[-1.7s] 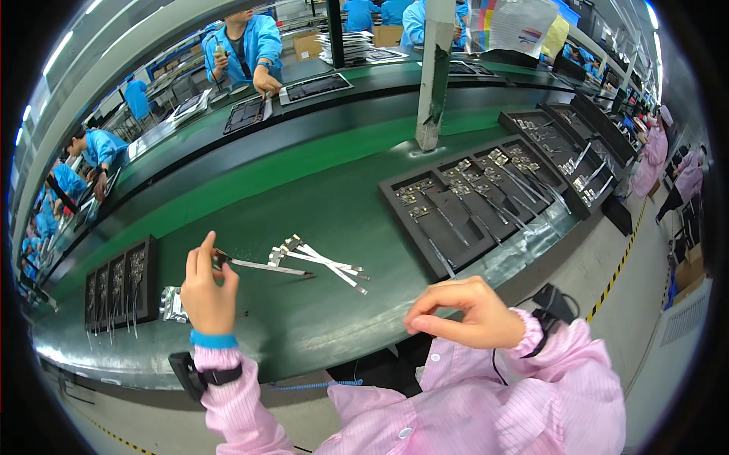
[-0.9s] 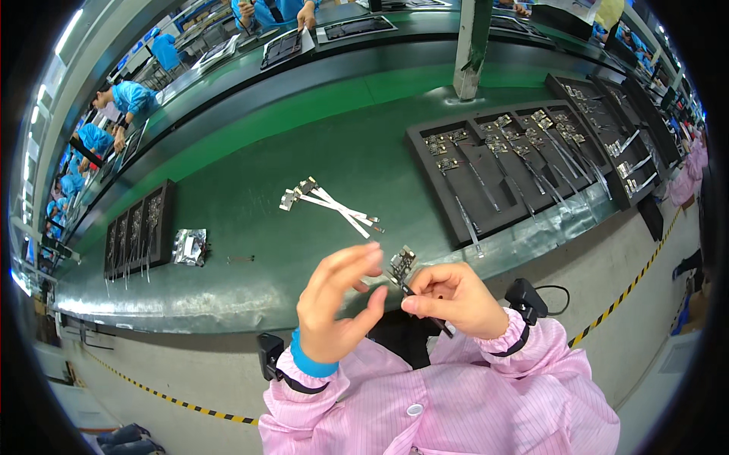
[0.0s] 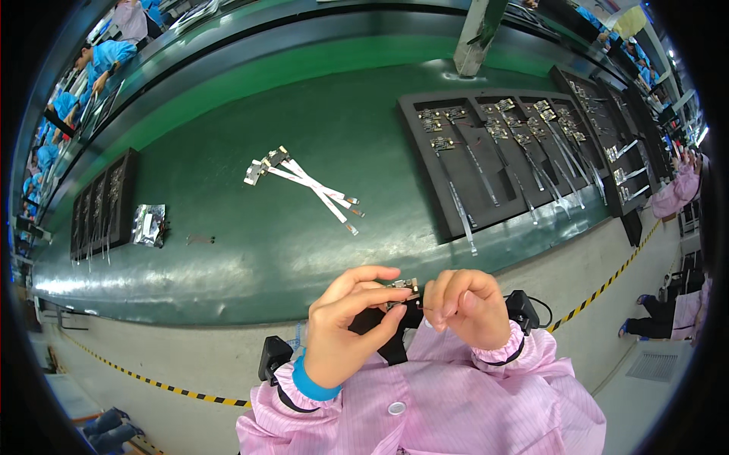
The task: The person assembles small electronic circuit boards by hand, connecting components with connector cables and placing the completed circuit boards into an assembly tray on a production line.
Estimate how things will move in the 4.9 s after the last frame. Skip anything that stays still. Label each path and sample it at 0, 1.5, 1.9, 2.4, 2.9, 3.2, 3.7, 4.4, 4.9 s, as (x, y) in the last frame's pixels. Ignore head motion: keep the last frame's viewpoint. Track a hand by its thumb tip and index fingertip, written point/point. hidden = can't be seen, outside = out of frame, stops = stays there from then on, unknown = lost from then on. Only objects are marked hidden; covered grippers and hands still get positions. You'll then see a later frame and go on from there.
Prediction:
small circuit board with ribbon cable: (402, 291) (391, 290) (399, 294) (405, 304) (402, 304) (402, 294) (403, 298) (394, 305) (397, 306)
thin red and black connector wire: hidden hidden hidden (429, 306) (429, 307) (426, 307) (416, 313) (445, 317) (440, 315)
left hand: (396, 310)/(405, 292) (390, 310)/(392, 299) (388, 313)/(391, 300) (401, 318)/(402, 288) (401, 314)/(403, 286) (400, 314)/(405, 296) (407, 317)/(406, 307) (397, 314)/(395, 295) (400, 313)/(399, 292)
right hand: (467, 295)/(446, 312) (413, 316)/(413, 303) (420, 308)/(426, 300) (428, 306)/(433, 298) (426, 311)/(432, 300) (428, 309)/(431, 300) (419, 316)/(420, 308) (424, 311)/(432, 301) (421, 312)/(427, 302)

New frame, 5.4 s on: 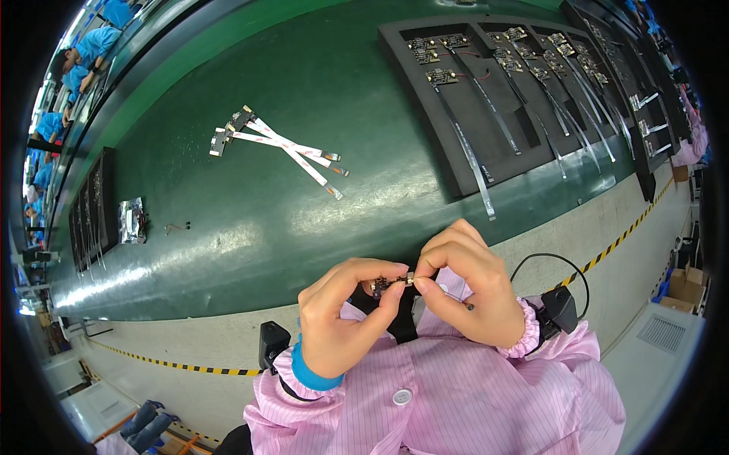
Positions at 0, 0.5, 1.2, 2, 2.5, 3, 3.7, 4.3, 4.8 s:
small circuit board with ribbon cable: (393, 283) (391, 294) (391, 273) (393, 273) (394, 272) (414, 292) (516, 48) (469, 60) (495, 62)
thin red and black connector wire: (444, 292) (414, 297) (408, 289) (407, 287) (406, 287) (435, 293) hidden hidden hidden
left hand: (396, 285)/(394, 266) (397, 308)/(407, 245) (388, 299)/(387, 290) (390, 301)/(388, 290) (390, 300)/(387, 291) (395, 303)/(371, 264) (340, 255)/(333, 230) (339, 251)/(334, 233) (181, 239)/(175, 233)
right hand: (421, 282)/(429, 276) (418, 301)/(418, 294) (414, 294)/(409, 288) (409, 294)/(407, 293) (409, 295)/(406, 292) (434, 303)/(434, 290) (534, 37)/(532, 53) (470, 60)/(485, 55) (475, 58)/(482, 34)

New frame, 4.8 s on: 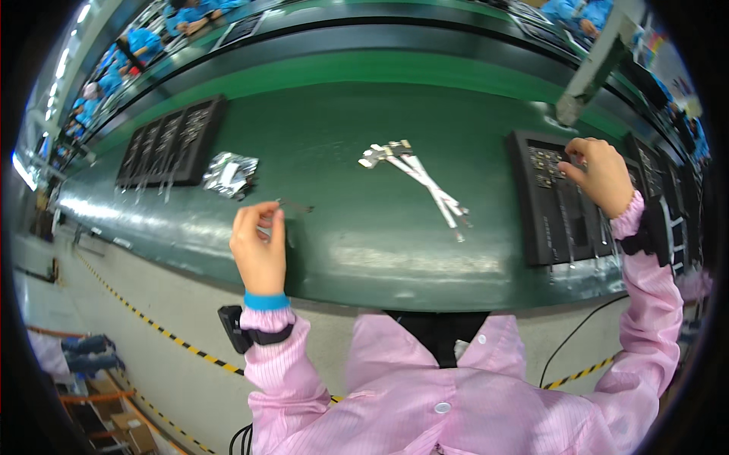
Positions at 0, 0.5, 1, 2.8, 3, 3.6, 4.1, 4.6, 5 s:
small circuit board with ribbon cable: (406, 149) (406, 149) (410, 148) (303, 213) (271, 234) (298, 264) (370, 286) (422, 314) (429, 315)
thin red and black connector wire: (296, 207) (299, 205) (336, 208) hidden (324, 205) (336, 195) (388, 289) (443, 321) (453, 322)
thin red and black connector wire: (296, 209) (299, 207) (338, 213) hidden (327, 208) stops
left hand: (284, 217)/(282, 209) (285, 206)/(281, 201) (335, 210)/(331, 203) (295, 217)/(297, 199) (264, 236)/(265, 218) (298, 262)/(299, 246) (375, 288)/(381, 269) (431, 322)/(437, 312) (438, 326)/(442, 315)
right hand: (562, 170)/(570, 154) (438, 170)/(441, 164) (418, 155)/(432, 155) (344, 228)/(349, 218) (365, 191)/(369, 186) (342, 194)/(349, 189) (416, 287)/(411, 274) (452, 324)/(453, 317) (454, 326)/(460, 320)

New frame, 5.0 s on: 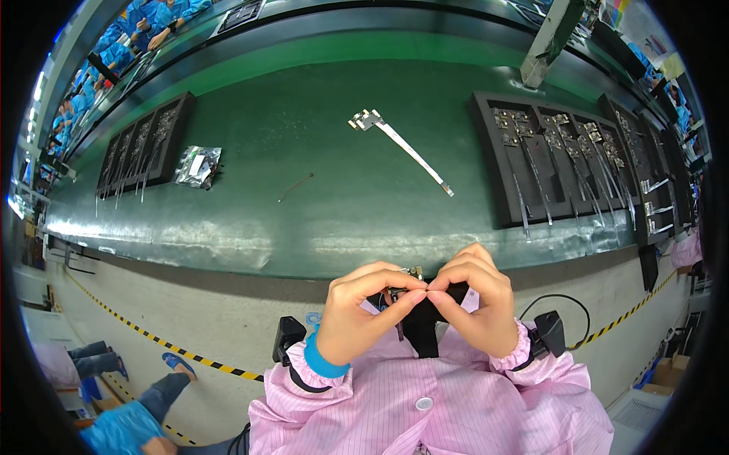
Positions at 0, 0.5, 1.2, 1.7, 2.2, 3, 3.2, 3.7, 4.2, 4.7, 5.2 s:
small circuit board with ribbon cable: (403, 284) (400, 282) (407, 287) (409, 284) (407, 292) (418, 277) (415, 278) (415, 279) (414, 278) (434, 282) (590, 171)
thin red and black connector wire: (428, 290) (437, 283) (430, 290) (428, 288) (428, 299) (430, 293) (427, 296) (426, 297) (423, 296) (448, 291) hidden
left hand: (415, 296)/(417, 284) (405, 288)/(404, 258) (412, 296)/(418, 270) (413, 294)/(417, 269) (412, 299)/(416, 251) (410, 304)/(416, 292) (409, 305)/(415, 293) (407, 306)/(412, 294) (404, 304)/(410, 293) (424, 318)/(422, 287) (395, 289)/(395, 253)
right hand: (432, 295)/(436, 288) (441, 283)/(445, 277) (435, 292)/(437, 283) (431, 291)/(436, 281) (434, 303)/(433, 301) (434, 291)/(432, 292) (429, 295)/(428, 294) (428, 298)/(427, 298) (425, 297)/(424, 297) (450, 292)/(451, 288) (593, 167)/(589, 175)

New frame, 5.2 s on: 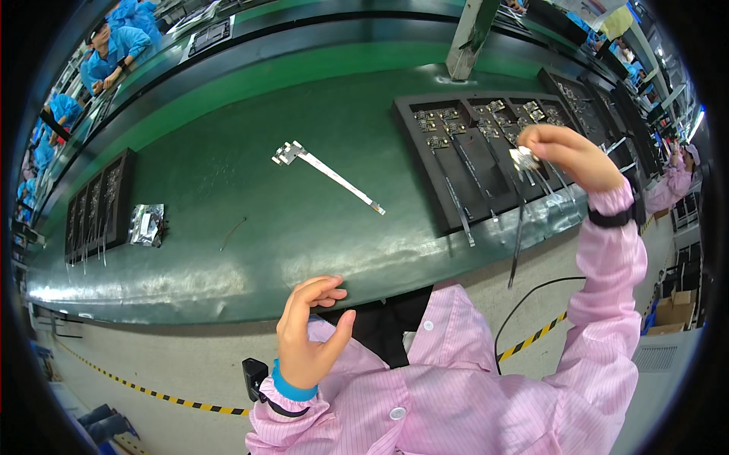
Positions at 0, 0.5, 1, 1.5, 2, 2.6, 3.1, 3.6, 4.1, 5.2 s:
small circuit board with ribbon cable: (523, 162) (470, 141) hidden hidden hidden hidden (463, 142) stops
small circuit board with ribbon cable: (289, 154) (289, 154) (290, 153) (285, 156) (217, 295) (228, 331) (317, 346) (339, 338) (346, 333) (348, 327)
thin red and black connector wire: (232, 232) (232, 232) (232, 232) (232, 232) (232, 232) (250, 308) (371, 332) (376, 329) (377, 327) (376, 317)
left hand: (345, 314)/(334, 282) (327, 302)/(324, 283) (264, 287)/(258, 277) (276, 285)/(271, 271) (234, 292)/(230, 269) (264, 320)/(251, 296) (348, 339)/(341, 315) (361, 337)/(355, 311) (367, 332)/(361, 308) (367, 324)/(362, 305)
right hand: (533, 150)/(532, 159) (483, 139)/(487, 134) (317, 152)/(327, 136) (315, 147)/(325, 140) (232, 259)/(235, 243) (258, 310)/(262, 298) (374, 337)/(377, 328) (388, 327)/(385, 325) (392, 326)/(386, 321) (388, 321)/(385, 314)

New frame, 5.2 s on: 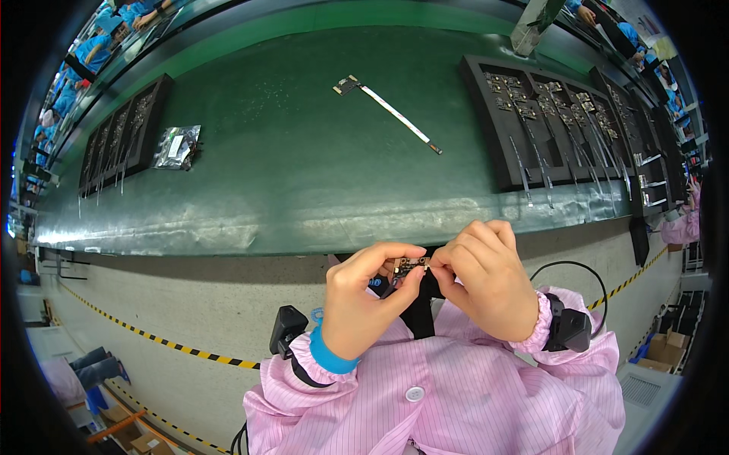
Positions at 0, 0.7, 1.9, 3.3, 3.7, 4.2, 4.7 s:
small circuit board with ribbon cable: (410, 266) (405, 266) (401, 264) (418, 238) (422, 241) (402, 247) (400, 252)
thin red and black connector wire: (429, 265) (425, 267) (422, 265) (427, 250) (428, 251) (410, 263) (407, 268)
left hand: (417, 272)/(417, 250) (415, 271)/(414, 245) (412, 271)/(413, 246) (417, 264)/(413, 255) (421, 267)/(416, 260) (400, 270)/(402, 264) (397, 275)/(398, 269)
right hand: (441, 271)/(442, 262) (439, 273)/(436, 257) (431, 270)/(434, 264) (432, 249)/(432, 254) (432, 254)/(430, 257) (414, 261)/(414, 268) (412, 267)/(412, 273)

